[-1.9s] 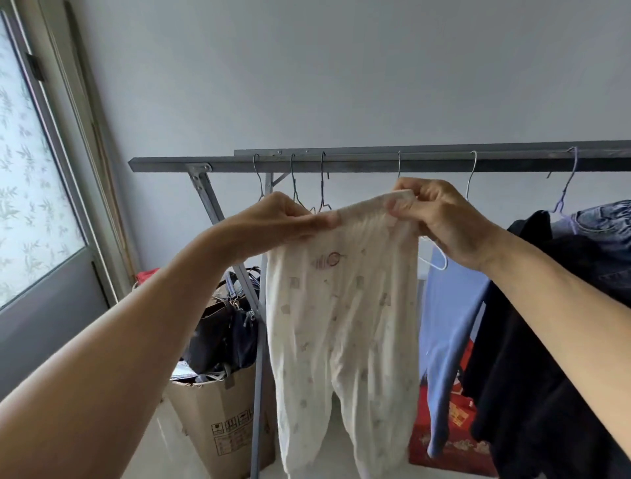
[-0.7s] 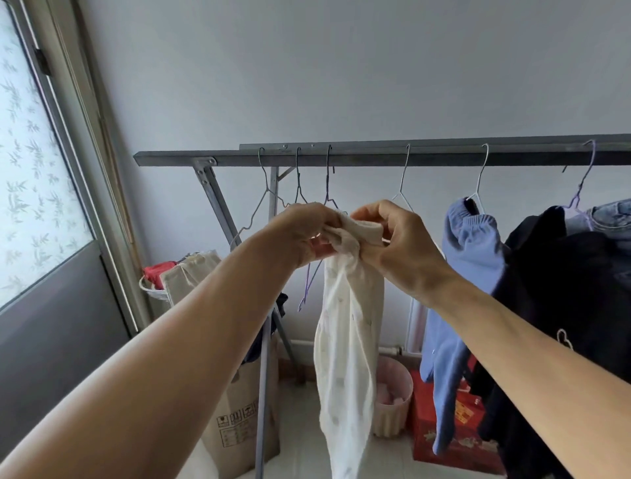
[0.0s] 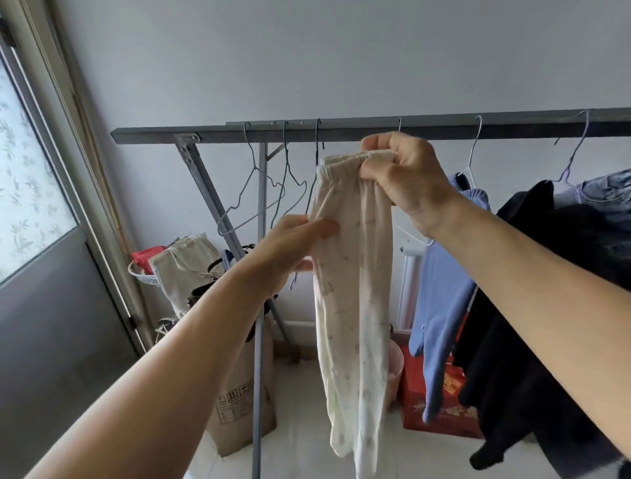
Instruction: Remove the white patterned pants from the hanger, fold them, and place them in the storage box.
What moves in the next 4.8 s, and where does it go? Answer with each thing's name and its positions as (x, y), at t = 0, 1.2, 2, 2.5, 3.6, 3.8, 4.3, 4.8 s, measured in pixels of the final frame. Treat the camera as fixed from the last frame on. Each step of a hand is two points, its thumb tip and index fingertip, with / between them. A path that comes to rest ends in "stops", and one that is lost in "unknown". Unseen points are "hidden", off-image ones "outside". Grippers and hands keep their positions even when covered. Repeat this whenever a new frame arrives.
white patterned pants: (353, 301) (365, 284) (370, 303) (350, 331) (346, 311) (349, 308) (344, 360) (359, 314)
left hand: (335, 228)/(339, 237) (317, 237)/(335, 262) (325, 242)/(319, 252) (329, 229)/(321, 248) (315, 263)/(319, 248) (319, 252)/(307, 262) (335, 225)/(338, 243) (338, 247)/(325, 245)
right hand: (361, 166)/(358, 150) (377, 193)/(359, 198) (393, 197)/(385, 210) (371, 257)/(371, 250) (375, 264)/(373, 246) (377, 251)/(388, 252) (359, 223)/(355, 250) (373, 244)/(361, 252)

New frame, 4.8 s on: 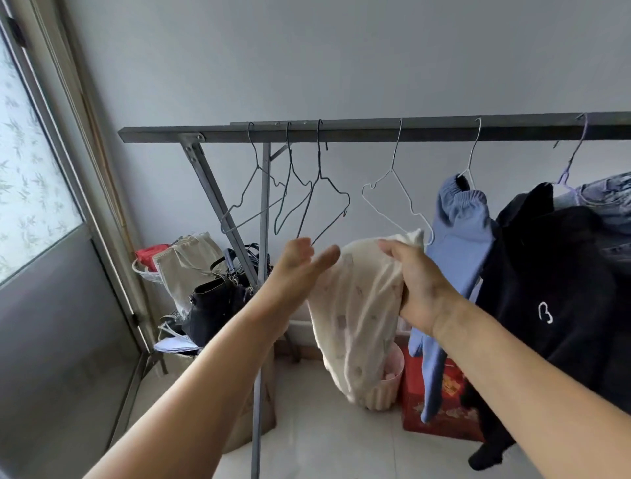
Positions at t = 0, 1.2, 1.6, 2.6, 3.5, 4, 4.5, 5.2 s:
white patterned pants: (357, 311) (337, 335) (338, 337) (262, 348) (212, 433) outside outside outside
left hand: (338, 244)/(325, 243) (323, 316)/(324, 282) (309, 293)/(297, 282) (225, 339)/(260, 337) (195, 406)/(198, 411) outside outside outside
right hand: (371, 242)/(360, 250) (351, 306)/(344, 308) (334, 293)/(343, 301) (281, 351)/(274, 345) (219, 402)/(220, 410) outside outside outside

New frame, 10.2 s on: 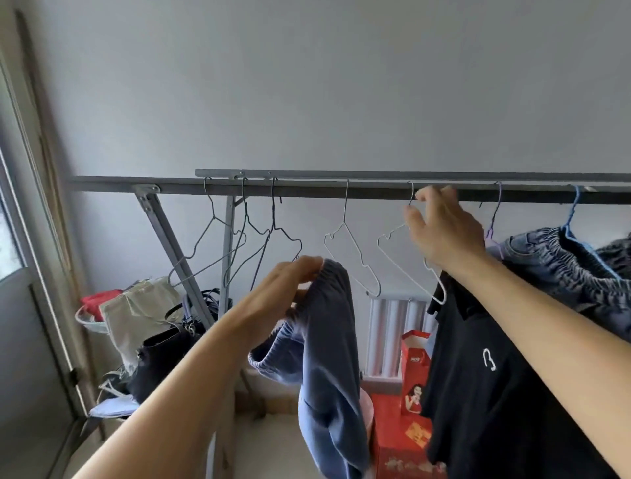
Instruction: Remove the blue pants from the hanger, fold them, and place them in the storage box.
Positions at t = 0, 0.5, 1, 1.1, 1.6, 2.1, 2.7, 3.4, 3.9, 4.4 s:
blue pants: (323, 365) (306, 378) (298, 377) (296, 377) (292, 374) (276, 408) (275, 357) (302, 445) (264, 459) (244, 477)
left hand: (321, 257)/(337, 279) (298, 231)/(333, 272) (270, 281)/(257, 275) (279, 278)/(267, 256) (270, 279)/(252, 288) (259, 287)/(270, 288) (268, 295)/(274, 287) (204, 328)/(294, 350) (258, 359)/(263, 360) (209, 390)/(204, 369)
right hand: (409, 206)/(418, 203) (316, 289)/(293, 267) (331, 272)/(369, 276) (329, 268)/(362, 274) (313, 274)/(317, 252) (267, 290)/(275, 268) (296, 224)/(290, 224) (292, 339)/(282, 336) (292, 393)/(280, 386) (241, 377)/(261, 345)

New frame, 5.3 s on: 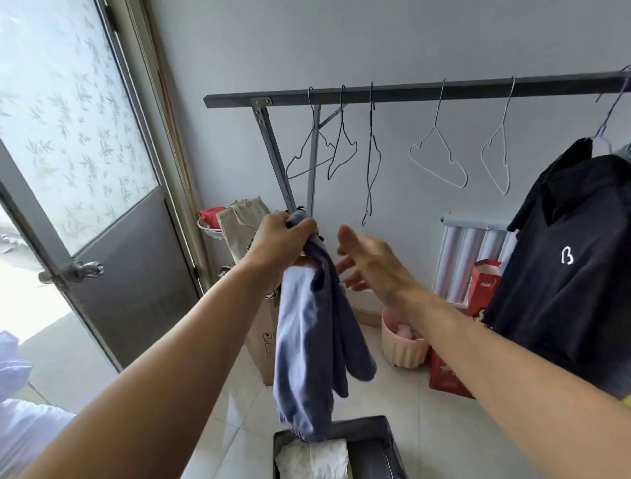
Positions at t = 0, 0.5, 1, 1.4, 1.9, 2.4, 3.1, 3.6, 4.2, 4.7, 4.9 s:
blue pants: (315, 331) (323, 296) (307, 306) (303, 300) (291, 280) (287, 312) (295, 314) (302, 389) (326, 459) (327, 460) (325, 453)
left hand: (313, 228)/(312, 233) (306, 248)/(291, 257) (295, 276)/(294, 246) (286, 275)/(287, 257) (273, 255)/(312, 288) (274, 292)/(285, 303) (269, 307)/(283, 314) (292, 395)/(281, 379) (313, 475)/(315, 455) (314, 473)/(313, 457) (316, 460)/(314, 453)
right hand: (335, 224)/(336, 252) (327, 250)/(323, 253) (323, 267)/(349, 242) (319, 282)/(325, 279) (267, 310)/(290, 295) (289, 300)/(289, 292) (312, 293)/(309, 306) (315, 380)/(311, 381) (342, 462)/(336, 449) (342, 460)/(346, 452) (340, 456)/(343, 450)

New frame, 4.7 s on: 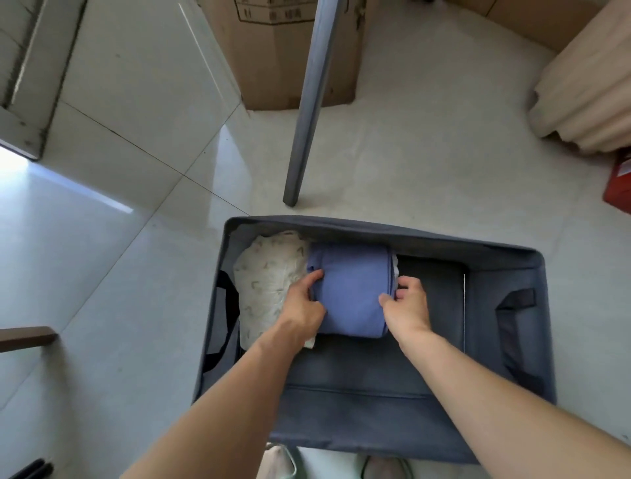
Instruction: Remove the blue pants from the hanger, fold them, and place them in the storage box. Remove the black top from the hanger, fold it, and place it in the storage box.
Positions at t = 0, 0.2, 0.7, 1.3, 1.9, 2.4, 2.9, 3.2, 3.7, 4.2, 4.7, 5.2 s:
blue pants: (350, 289) (353, 289) (390, 343) (390, 343) hidden hidden hidden hidden hidden hidden hidden hidden
left hand: (317, 310)/(320, 274) (326, 304)/(324, 279) (380, 278)/(401, 202) unknown
right hand: (384, 299)/(394, 283) (389, 308)/(396, 291) (614, 256)/(542, 233) unknown

